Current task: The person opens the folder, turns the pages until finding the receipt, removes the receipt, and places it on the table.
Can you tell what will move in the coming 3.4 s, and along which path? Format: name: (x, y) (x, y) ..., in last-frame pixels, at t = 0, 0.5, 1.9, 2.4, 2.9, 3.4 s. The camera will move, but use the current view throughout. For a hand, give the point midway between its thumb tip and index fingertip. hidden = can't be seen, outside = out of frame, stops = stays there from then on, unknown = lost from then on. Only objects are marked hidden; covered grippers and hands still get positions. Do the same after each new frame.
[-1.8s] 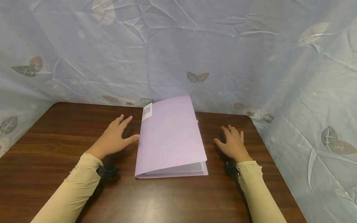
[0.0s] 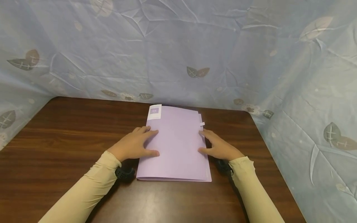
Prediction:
purple folder: (175, 143) (174, 146) (175, 144) (176, 141) (172, 142) (158, 145)
left hand: (158, 141) (158, 146) (193, 168) (201, 157) (187, 146) (147, 140)

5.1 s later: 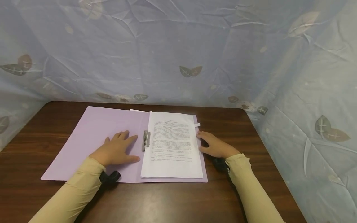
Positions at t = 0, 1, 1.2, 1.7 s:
right hand: (198, 141) (198, 140) (198, 139) (190, 124)

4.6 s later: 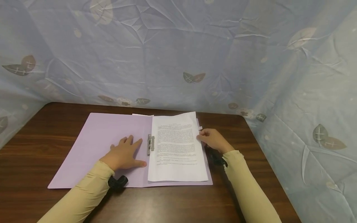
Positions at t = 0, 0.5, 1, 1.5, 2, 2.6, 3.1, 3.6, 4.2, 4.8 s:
purple folder: (141, 150) (141, 150) (141, 150) (143, 149) (154, 147) stops
white printed top page: (176, 147) (177, 145) (176, 147) (178, 146) (188, 144) (190, 146) (190, 145) (189, 144) stops
left hand: (144, 152) (144, 152) (144, 152) (134, 151) (129, 150) (132, 149) stops
right hand: (198, 137) (199, 138) (199, 141) (201, 142) (209, 140) (213, 143) (215, 139) (207, 140) (206, 137) (208, 134)

